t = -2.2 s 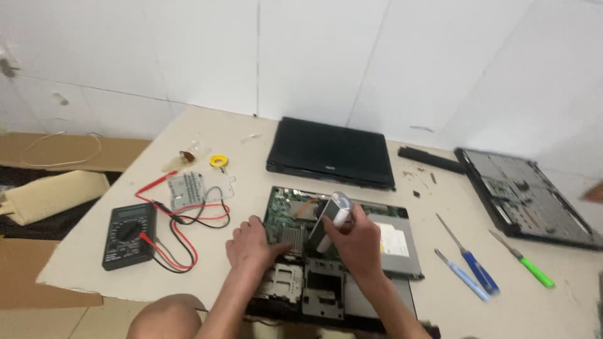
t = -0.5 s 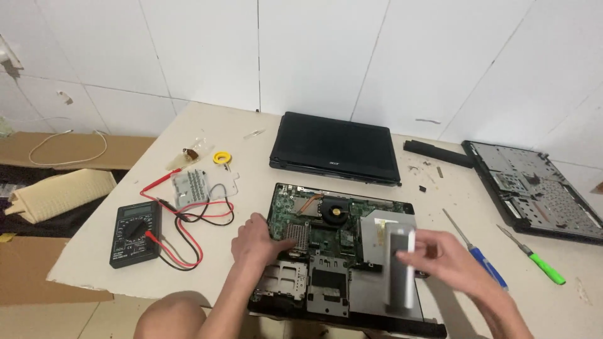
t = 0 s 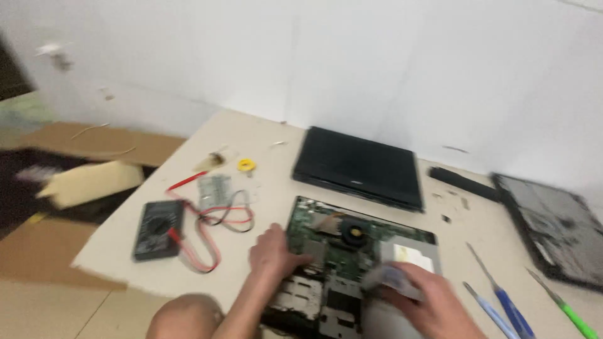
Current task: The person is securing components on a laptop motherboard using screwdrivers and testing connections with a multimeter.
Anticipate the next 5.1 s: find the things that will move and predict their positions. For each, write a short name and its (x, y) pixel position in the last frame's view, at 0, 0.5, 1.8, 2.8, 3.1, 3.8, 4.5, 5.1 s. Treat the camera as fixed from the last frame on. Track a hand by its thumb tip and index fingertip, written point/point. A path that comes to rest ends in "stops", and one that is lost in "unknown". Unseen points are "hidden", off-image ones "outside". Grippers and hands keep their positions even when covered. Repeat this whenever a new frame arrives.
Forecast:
white and gray rectangular light bar: (384, 284) (319, 222) (354, 241) (400, 259) (345, 237) (376, 233) (380, 234) (365, 242)
left hand: (307, 261)/(276, 239) (296, 246)/(284, 239) (315, 259)/(282, 235) (313, 260)/(282, 230) (314, 259)/(280, 230) (315, 263)/(284, 239) (313, 264)/(281, 238) (310, 258)/(282, 227)
right hand: (381, 291)/(376, 263) (318, 212)/(337, 224) (364, 253)/(363, 230) (373, 244)/(399, 248) (338, 250)/(341, 229) (368, 235)/(375, 223) (377, 245)/(374, 226) (373, 244)/(379, 236)

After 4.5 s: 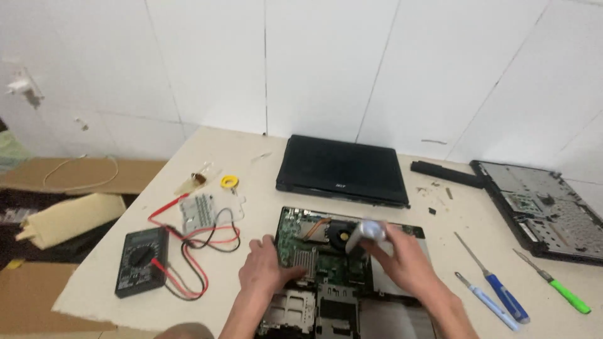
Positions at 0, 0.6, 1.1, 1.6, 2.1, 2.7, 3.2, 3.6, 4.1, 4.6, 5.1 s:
white and gray rectangular light bar: (365, 235) (355, 243) (399, 250) (375, 237) outside (553, 319) stops
large dark blue screwdriver: (493, 280) (493, 280) (493, 280) (493, 280) (493, 280) (489, 276) (457, 220) (435, 217) (413, 220) (409, 218) (402, 221)
left hand: (305, 270)/(272, 246) (302, 265)/(272, 235) (303, 262)/(271, 234) (304, 265)/(274, 237) (302, 264)/(271, 239) (299, 265)/(271, 236) (285, 247)/(272, 238) (275, 253)/(267, 257) (281, 251)/(273, 259) (277, 253)/(273, 257) (276, 252)/(272, 254)
right hand: (366, 247)/(362, 228) (362, 246)/(368, 238) (399, 246)/(403, 241) (368, 243)/(377, 227) (584, 322)/(581, 308) (501, 293)/(513, 288) (507, 209)/(479, 218) (461, 212)/(466, 208) (433, 216)/(435, 215) (437, 216)/(442, 216) (413, 210)/(428, 216)

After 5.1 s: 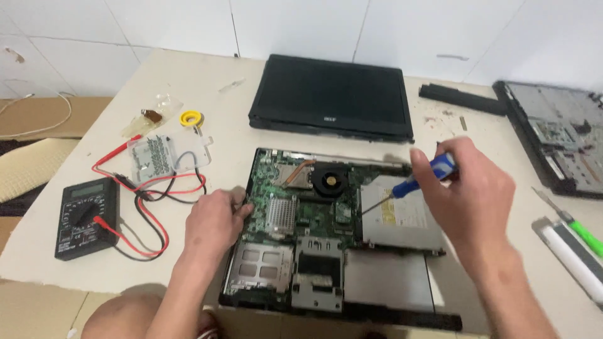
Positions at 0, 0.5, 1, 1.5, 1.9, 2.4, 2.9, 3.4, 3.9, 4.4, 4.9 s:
large dark blue screwdriver: (405, 187) (385, 222) (383, 222) (361, 230) (358, 234) (371, 236) (384, 230) (380, 234) (384, 239) (564, 158) (492, 172)
left hand: (246, 211)/(241, 214) (247, 211)/(241, 216) (250, 209)/(248, 210) (248, 210)/(243, 220) (249, 210)/(245, 219) (249, 211)/(243, 219) (249, 209)/(243, 218) (248, 208)/(241, 219) (248, 210)/(245, 218) (244, 210)/(244, 207) (252, 205)/(250, 194)
right hand: (418, 150)/(439, 158) (402, 191)/(402, 173) (386, 171)/(397, 159) (364, 175)/(400, 173) (373, 190)/(392, 174) (373, 199)/(395, 181) (382, 198)/(392, 172) (379, 190)/(391, 172) (378, 191)/(402, 180) (570, 116)/(559, 118) (513, 168)/(499, 162)

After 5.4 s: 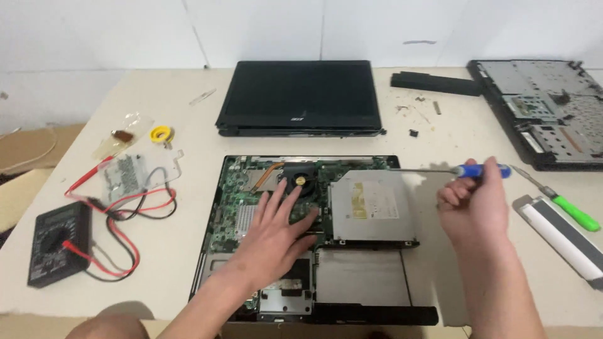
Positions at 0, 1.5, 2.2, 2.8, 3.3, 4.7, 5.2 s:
large dark blue screwdriver: (462, 170) (379, 184) (350, 150) (318, 156) (319, 159) (317, 163) (312, 167)
left hand: (314, 238)/(316, 211) (223, 215)/(221, 199) (301, 187)/(313, 164) (308, 175)/(320, 160) (309, 183)/(318, 165) (310, 184)/(317, 170) (321, 188)/(315, 180)
right hand: (496, 158)/(478, 164) (384, 164)/(384, 182) (355, 138)/(359, 150) (309, 171)/(311, 145) (316, 174)/(312, 160) (302, 116)/(335, 122) (294, 150)/(309, 138)

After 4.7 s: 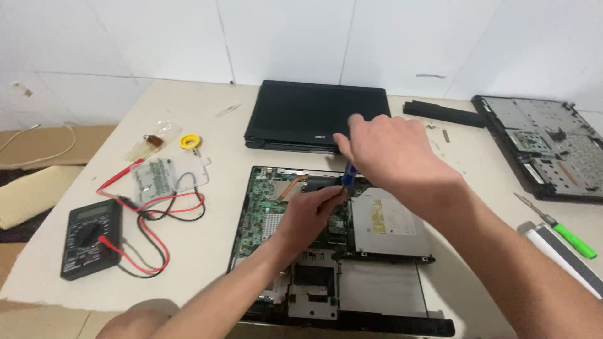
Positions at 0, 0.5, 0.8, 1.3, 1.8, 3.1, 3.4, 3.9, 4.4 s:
left hand: (339, 198)/(346, 185) (346, 203)/(342, 195) (349, 201)/(343, 195) (348, 202)/(334, 196) (346, 202)/(336, 197) (226, 129)/(231, 122) (334, 198)/(334, 184) (346, 193)/(341, 190) (342, 194)/(341, 190)
right hand: (341, 136)/(367, 143) (337, 166)/(348, 156) (351, 169)/(350, 155) (341, 167)/(342, 152) (334, 164)/(345, 153) (355, 160)/(372, 159) (347, 168)/(346, 158) (333, 137)/(368, 148) (343, 146)/(356, 142)

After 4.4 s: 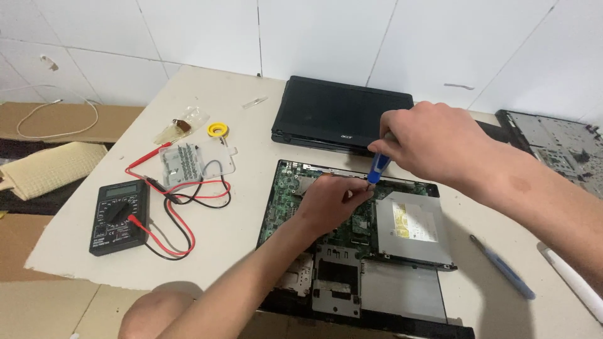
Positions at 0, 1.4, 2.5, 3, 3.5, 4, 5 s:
large dark blue screwdriver: (375, 173) (364, 174) (531, 218) (536, 231) (515, 250) (519, 254) (519, 254)
small light blue screwdriver: (504, 268) (504, 268) (504, 268) (504, 268) (504, 268) (465, 191) (461, 238)
green screwdriver: hidden hidden hidden hidden (572, 253) (572, 253) (567, 235)
left hand: (370, 192)/(369, 188) (366, 194)/(355, 189) unknown
right hand: (381, 144)/(393, 142) (356, 151)/(386, 142) (573, 215)/(552, 229) (532, 248)/(545, 240) (488, 274)/(501, 270) (461, 195)/(440, 198) (560, 243)/(559, 241)

